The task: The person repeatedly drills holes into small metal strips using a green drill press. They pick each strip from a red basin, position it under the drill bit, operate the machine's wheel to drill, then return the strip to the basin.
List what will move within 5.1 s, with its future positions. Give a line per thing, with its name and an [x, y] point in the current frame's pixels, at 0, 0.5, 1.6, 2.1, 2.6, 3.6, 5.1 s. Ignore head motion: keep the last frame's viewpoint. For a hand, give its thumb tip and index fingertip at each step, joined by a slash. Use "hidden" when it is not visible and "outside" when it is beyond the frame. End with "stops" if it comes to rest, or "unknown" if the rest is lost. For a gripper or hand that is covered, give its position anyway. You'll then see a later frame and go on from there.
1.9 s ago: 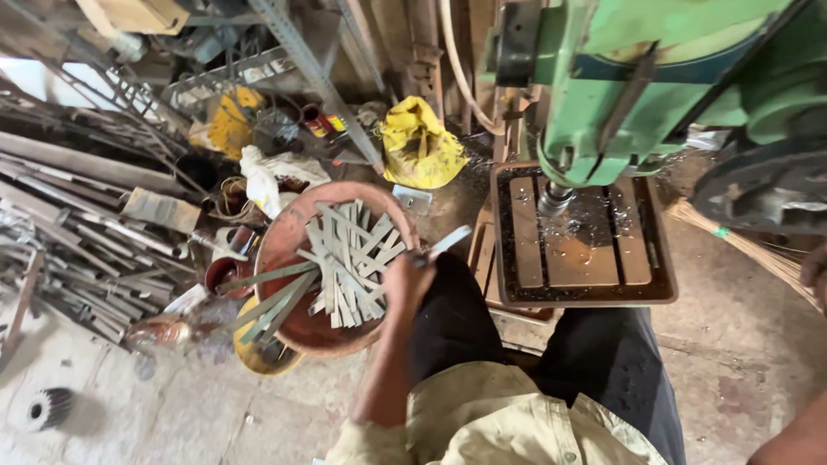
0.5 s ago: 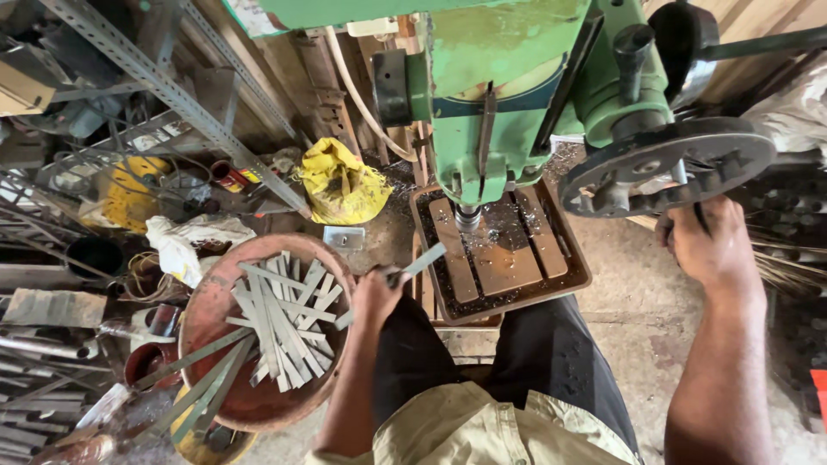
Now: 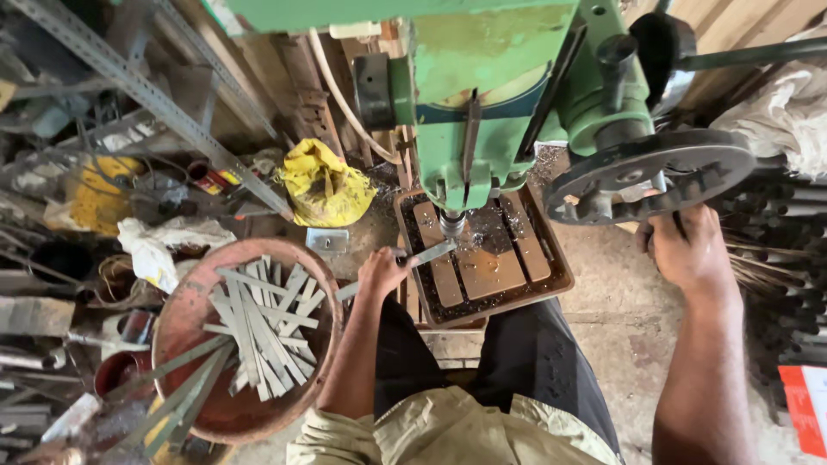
black spoked drill feed lever: [664, 62] [670, 66] [669, 69] [672, 74] [662, 76] [639, 60] [651, 67]
left hand: [417, 259]/[406, 257] [414, 260]/[402, 256] [414, 260]/[391, 267] [414, 259]/[390, 264] [411, 260]/[391, 261] [416, 252]/[398, 253] [420, 254]/[396, 255]
right hand: [653, 198]/[642, 220] [648, 194]/[640, 210] [643, 192]/[636, 210] [637, 202]/[651, 189] [632, 197]/[651, 183] [628, 178]/[639, 177] [636, 175]/[638, 174]

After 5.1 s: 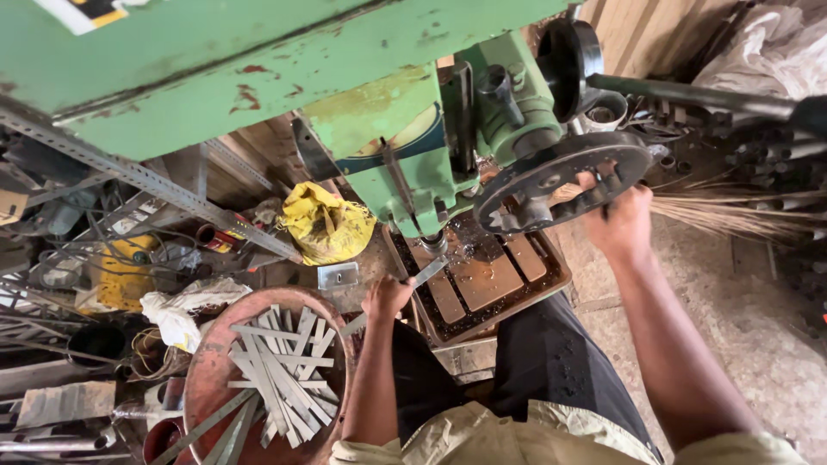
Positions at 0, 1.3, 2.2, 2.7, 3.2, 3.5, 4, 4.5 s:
left hand: [413, 279]/[392, 283] [384, 282]/[381, 282] [386, 283]/[380, 282] [384, 283]/[378, 284] [395, 271]/[372, 264] [403, 272]/[387, 274] [403, 273]/[384, 279] [402, 270]/[373, 268]
right hand: [585, 174]/[588, 172] [605, 189]/[608, 196] [593, 188]/[594, 193] [591, 188]/[596, 184] [596, 196]/[600, 202] [583, 188]/[595, 198] [582, 186]/[591, 191] [581, 183]/[589, 181]

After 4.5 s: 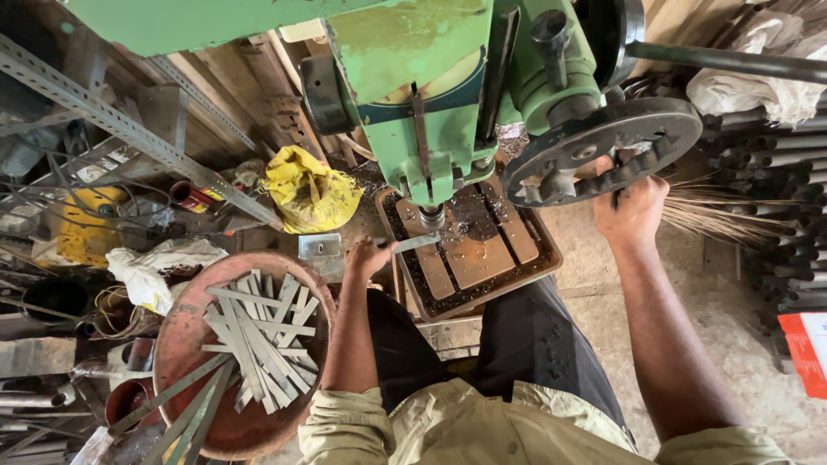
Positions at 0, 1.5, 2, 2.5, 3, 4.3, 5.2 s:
flat grey metal strip: [382, 249] [384, 250] [385, 251] [353, 287] hidden hidden hidden
black spoked drill feed lever: [616, 44] [617, 42] [620, 43] [604, 12] hidden [626, 14] [619, 31]
left hand: [396, 241]/[366, 237] [399, 242]/[377, 252] [400, 242]/[382, 256] [362, 278]/[354, 282] [250, 378]/[243, 385] [396, 262]/[387, 261] [412, 251]/[396, 259]
right hand: [600, 159]/[608, 158] [599, 154]/[607, 154] [600, 151]/[603, 147] [615, 167]/[616, 170] [617, 168]/[620, 191] [636, 174]/[632, 172] [623, 169]/[621, 190]

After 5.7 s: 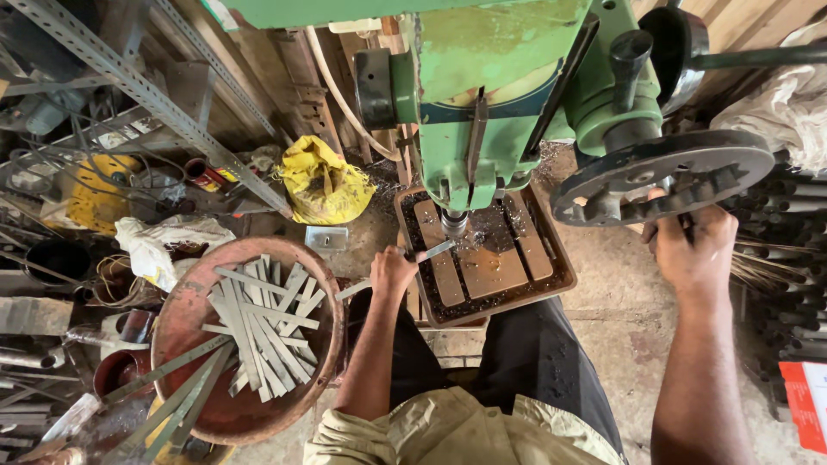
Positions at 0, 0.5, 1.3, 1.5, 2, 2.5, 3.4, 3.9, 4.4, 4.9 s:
black spoked drill feed lever: [677, 59] [682, 65] [679, 54] [688, 54] [686, 61] [693, 68] [683, 73] [672, 63] [686, 67] [684, 70]
right hand: [657, 192]/[654, 207] [646, 187]/[647, 197] [666, 197]/[662, 204] [664, 196]/[658, 207] [658, 190]/[653, 202] [650, 194]/[651, 192] [641, 185]/[645, 192] [659, 196]/[649, 211] [641, 189]/[642, 188] [636, 187]/[641, 188]

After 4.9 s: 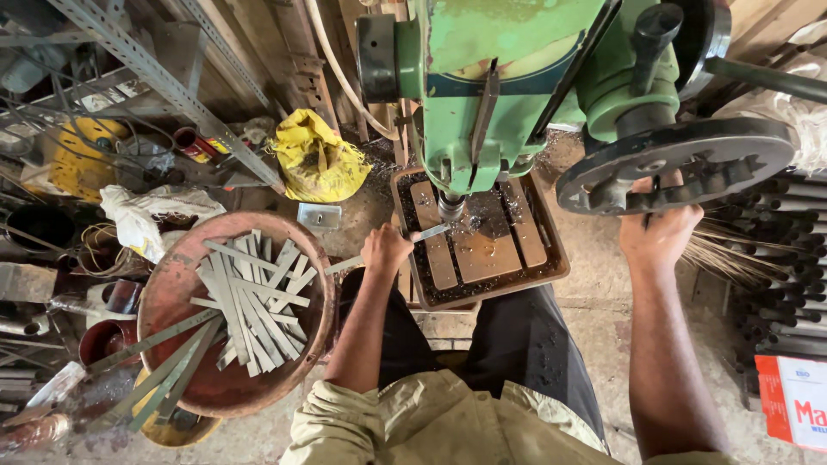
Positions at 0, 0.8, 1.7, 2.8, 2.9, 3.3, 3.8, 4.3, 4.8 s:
flat grey metal strip: [388, 248] [390, 250] [391, 249] [390, 248] [391, 246] [391, 245] [390, 252] [339, 221] [389, 238]
black spoked drill feed lever: [700, 54] [691, 55] [695, 56] [692, 60] [697, 58] [695, 59] [677, 43] [692, 42] [683, 37]
left hand: [423, 235]/[394, 243] [418, 236]/[401, 245] [415, 234]/[397, 248] [417, 235]/[394, 247] [418, 235]/[393, 243] [419, 234]/[396, 247] [414, 238]/[397, 254] [344, 225]/[334, 212] [387, 244]/[367, 239]
right hand: [642, 176]/[646, 177] [636, 173]/[644, 171] [641, 173]/[645, 170] [637, 174]/[644, 171] [638, 173]/[644, 170] [638, 170]/[640, 163] [678, 190]/[683, 182] [681, 192]/[673, 182] [671, 187]/[669, 187]

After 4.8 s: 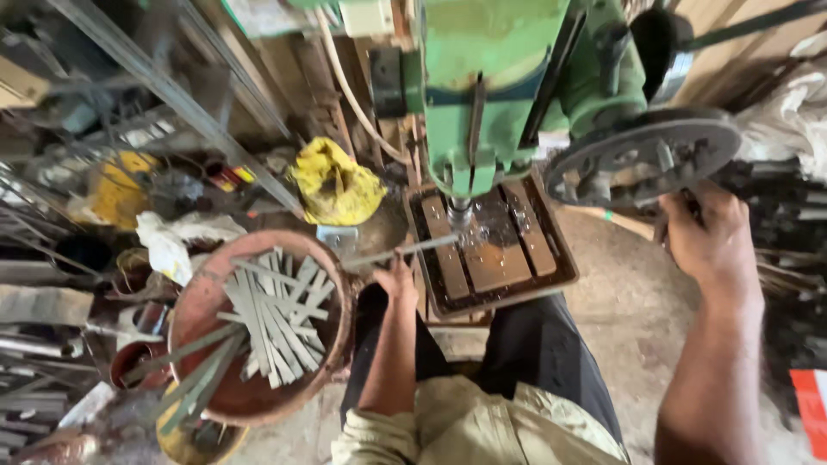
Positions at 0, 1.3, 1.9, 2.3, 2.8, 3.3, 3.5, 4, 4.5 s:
black spoked drill feed lever: [664, 54] [659, 61] [662, 62] [670, 69] [664, 71] [676, 66] [673, 69] stops
left hand: [398, 256]/[377, 252] [398, 257]/[370, 253] [395, 256]/[373, 251] [396, 254]/[373, 251] [405, 243]/[390, 239] [423, 241]/[404, 248] [423, 243]/[403, 250] stops
right hand: [663, 192]/[661, 192] [648, 191]/[645, 196] [647, 192]/[648, 201] [640, 185]/[642, 188] [643, 201]/[644, 191] [642, 185]/[649, 188] [640, 187]/[648, 188] [635, 185]/[647, 186] [634, 182]/[641, 193]

